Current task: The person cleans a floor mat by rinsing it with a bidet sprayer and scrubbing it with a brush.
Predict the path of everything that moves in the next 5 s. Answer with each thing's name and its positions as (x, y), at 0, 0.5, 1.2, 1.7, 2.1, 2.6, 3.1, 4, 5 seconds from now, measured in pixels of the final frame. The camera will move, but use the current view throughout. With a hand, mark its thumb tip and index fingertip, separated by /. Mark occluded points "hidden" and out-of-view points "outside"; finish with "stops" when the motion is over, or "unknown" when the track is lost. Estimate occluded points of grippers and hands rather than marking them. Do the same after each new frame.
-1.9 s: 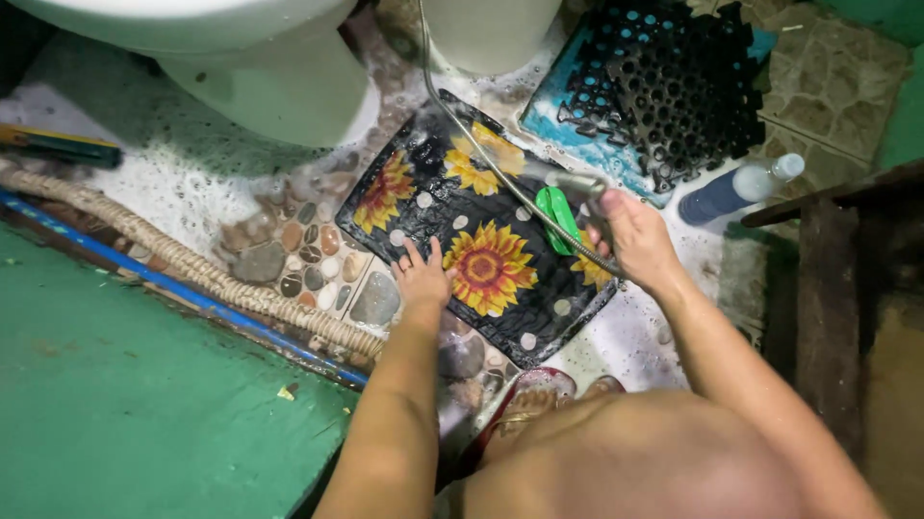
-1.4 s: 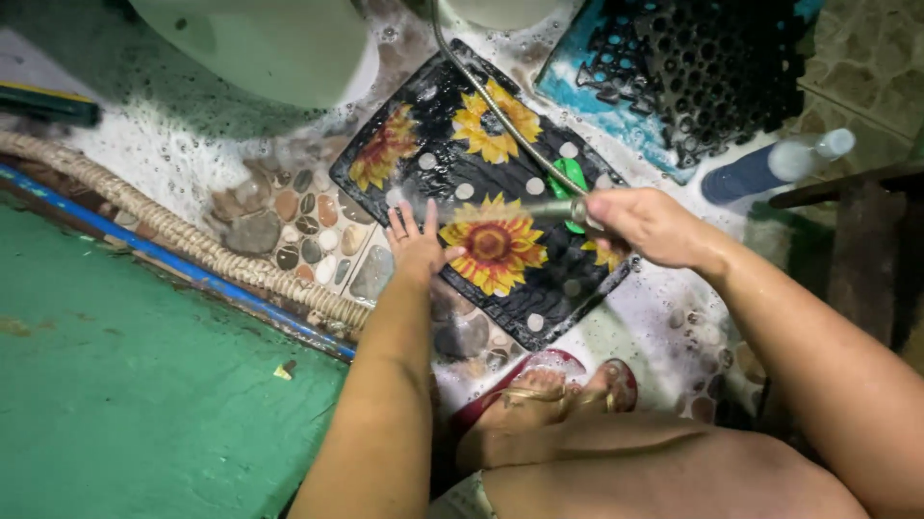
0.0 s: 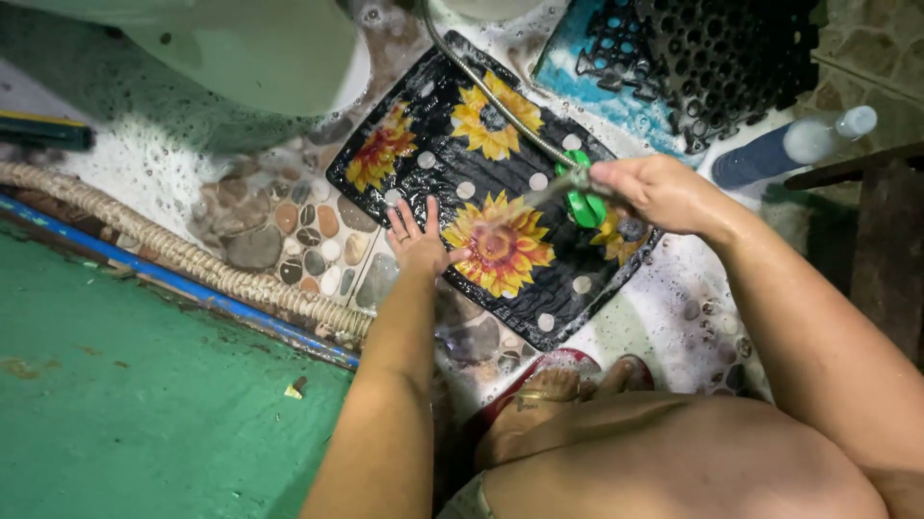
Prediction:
metal bidet sprayer with hose: (589, 182) (614, 115) (601, 122) (588, 172) (581, 218) (560, 227) (572, 238) (621, 163) (597, 131)
green scrub brush: (582, 193) (582, 193) (582, 193) (582, 193) (582, 193) (582, 193) (582, 193) (582, 193) (491, 176)
left hand: (472, 254)/(429, 195) (469, 254)/(424, 197) (470, 254)/(424, 195) (468, 253)/(423, 195) (468, 250)/(424, 191) (467, 250)/(422, 192) (463, 250)/(420, 193) (550, 255)/(536, 217) (517, 205)/(482, 193)
right hand: (594, 171)/(579, 176) (629, 112)/(616, 119) (611, 113)/(590, 127) (597, 161)/(597, 192) (575, 211)/(594, 244) (551, 218)/(579, 240) (563, 236)/(577, 243) (618, 156)/(617, 165) (608, 122)/(594, 133)

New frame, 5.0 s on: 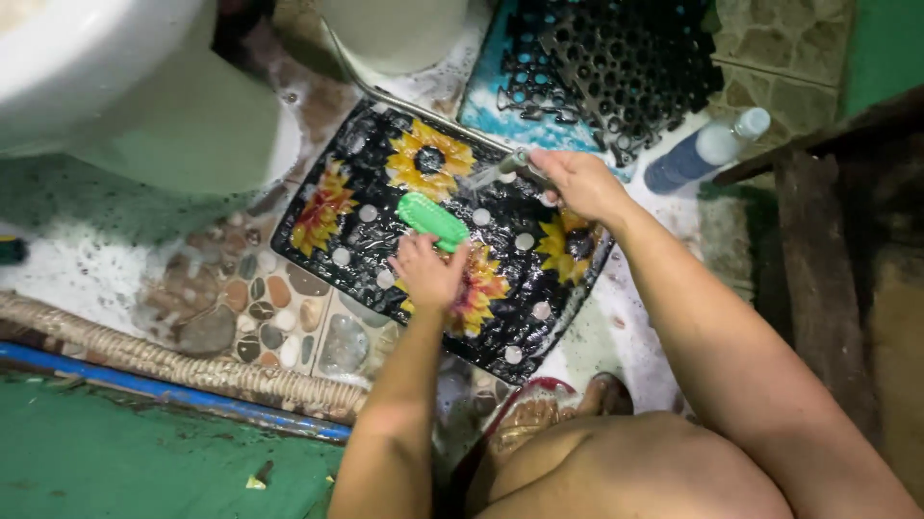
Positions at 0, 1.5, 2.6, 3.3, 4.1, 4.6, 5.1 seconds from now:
black sunflower-print floor mat: (440, 235) (440, 235) (440, 235) (449, 262) stops
metal bidet sprayer with hose: (525, 164) (381, 125) hidden hidden hidden hidden hidden
green scrub brush: (433, 221) (409, 217) (409, 217) (437, 258) (383, 168) (373, 147) (379, 135)
left hand: (466, 243)/(430, 236) (377, 244)/(345, 218) (379, 244)/(347, 221) (403, 299)/(365, 281) (369, 298)/(328, 287) (365, 293)/(323, 281) (367, 292)/(325, 279)
right hand: (533, 155)/(525, 165) (380, 118)/(380, 129) (351, 20)/(353, 1) (446, 281)/(441, 242) (386, 194)/(384, 165) (375, 169)/(374, 146) (379, 160)/(383, 135)

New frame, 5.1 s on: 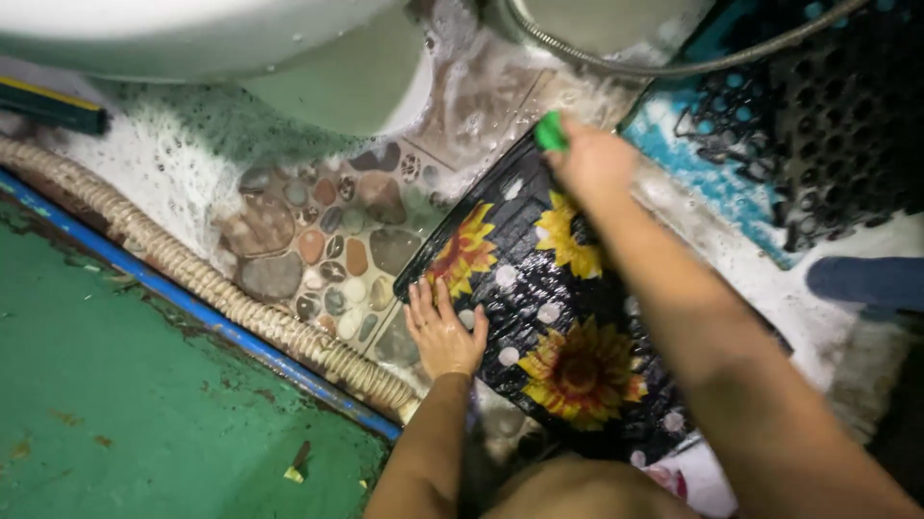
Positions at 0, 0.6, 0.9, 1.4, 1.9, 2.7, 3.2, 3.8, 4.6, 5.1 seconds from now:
green scrub brush: (550, 134) (479, 200) (507, 177) (471, 222) (410, 283) (532, 162) (510, 248) (518, 239) (583, 144) (562, 231)
left hand: (476, 307)/(436, 279) (475, 312)/(434, 285) (475, 314)/(434, 288) (473, 312)/(432, 285) (476, 323)/(438, 300) (476, 317)/(440, 301) (473, 314)/(437, 300) (470, 315)/(435, 299) (477, 311)/(446, 294) (460, 307)/(440, 290)
right hand: (538, 163)/(554, 135) (488, 225)/(500, 208) (514, 205)/(513, 163) (480, 241)/(483, 211) (429, 299)/(408, 270) (524, 186)/(534, 147) (518, 274)/(531, 252) (528, 262)/(538, 238) (563, 164)/(589, 127) (560, 257)/(580, 224)

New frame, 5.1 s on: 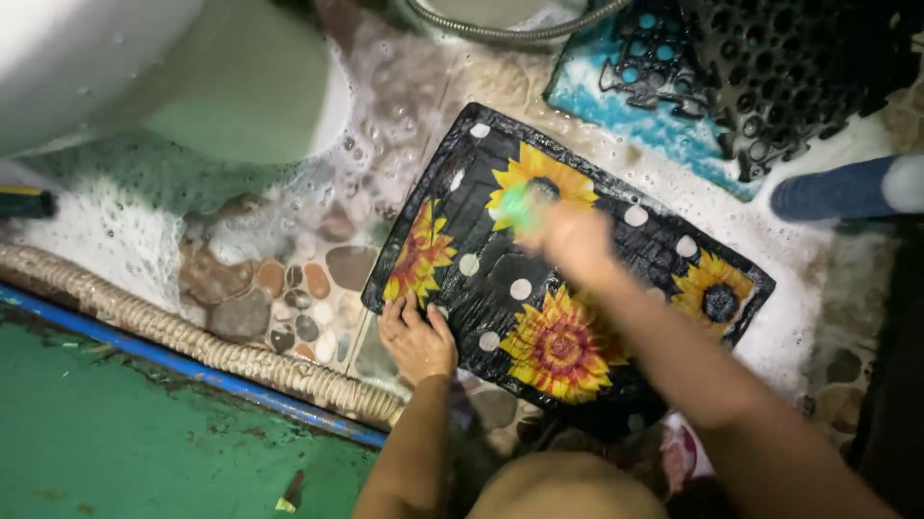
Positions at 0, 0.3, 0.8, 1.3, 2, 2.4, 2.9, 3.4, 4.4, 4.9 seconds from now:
black sunflower-print floor mat: (556, 274) (556, 274) (556, 274) (556, 274) (576, 282) (544, 304) (551, 309) stops
green scrub brush: (518, 211) (521, 211) (595, 176) (591, 213) (668, 221) (541, 192) (674, 183) (572, 205) (569, 253) (688, 255)
left hand: (432, 304)/(409, 291) (433, 307)/(411, 294) (433, 307)/(410, 295) (437, 301)/(414, 288) (554, 220)/(545, 176) (467, 288)/(431, 259) (466, 295)/(425, 267) (466, 294)/(426, 267) (472, 293)/(433, 266) (457, 290)/(420, 267)
right hand: (522, 236)/(535, 200) (523, 233)/(530, 208) (584, 194)/(605, 161) (591, 238)/(599, 214) (647, 226)/(690, 212) (521, 214)/(552, 184) (635, 201)/(674, 168) (562, 228)/(590, 192) (555, 274)/(579, 250) (658, 264)/(704, 241)

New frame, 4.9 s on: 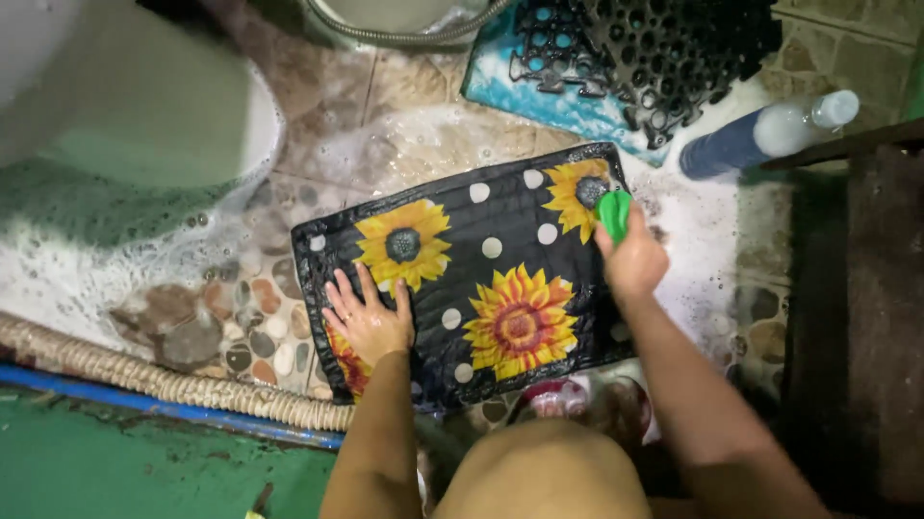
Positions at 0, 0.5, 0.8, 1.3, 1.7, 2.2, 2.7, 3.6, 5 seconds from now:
black sunflower-print floor mat: (472, 280) (472, 280) (472, 280) (457, 206) (473, 210) stops
green scrub brush: (614, 216) (607, 249) (571, 257) (547, 155) (372, 259) (606, 201) (497, 207) (603, 233) (568, 202)
left hand: (399, 281)/(359, 264) (407, 278)/(368, 259) (429, 287)/(404, 258) (409, 215)/(378, 178) (356, 272)/(333, 246) (356, 272)/(332, 252) (361, 266)/(337, 243) (354, 275)/(329, 251) (354, 278)/(331, 251)
right hand: (588, 230)/(627, 201) (584, 263)/(613, 239) (563, 267)/(589, 235) (538, 176)/(564, 142) (369, 274)/(378, 222) (585, 208)/(614, 172) (489, 236)/(502, 205) (584, 248)/(608, 211) (555, 224)/(576, 186)

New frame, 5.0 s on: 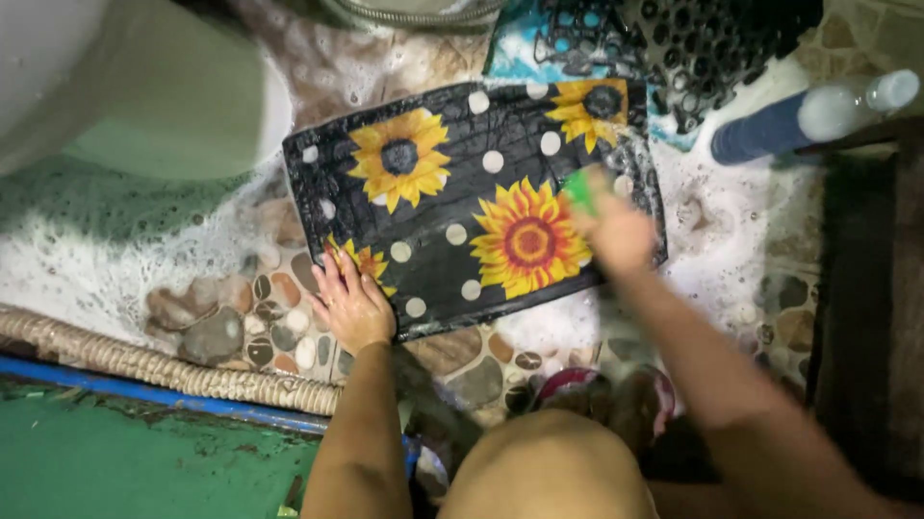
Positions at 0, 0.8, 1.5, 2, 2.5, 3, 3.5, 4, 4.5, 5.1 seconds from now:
black sunflower-print floor mat: (476, 202) (476, 202) (476, 202) (476, 202) (476, 202) (476, 202) (476, 202) (476, 202) (476, 202) (504, 226)
green scrub brush: (582, 193) (626, 161) (643, 146) (515, 205) (459, 209) (467, 171) (582, 203) (469, 202) (464, 209) (535, 251)
left hand: (366, 279)/(342, 252) (368, 281)/(346, 256) (370, 276)/(348, 251) (354, 281)/(332, 255) (358, 290)/(335, 264) (359, 282)/(335, 255) (393, 262)/(366, 243) (421, 328)/(394, 306) (474, 368)/(458, 349) (489, 391)/(480, 364)
right hand: (569, 216)/(589, 177) (603, 182)/(630, 139) (620, 156)/(653, 113) (514, 243)/(511, 231) (463, 238)/(464, 200) (474, 196)/(471, 155) (601, 225)/(588, 187) (489, 216)/(471, 184) (474, 235)/(455, 195) (543, 271)/(538, 229)

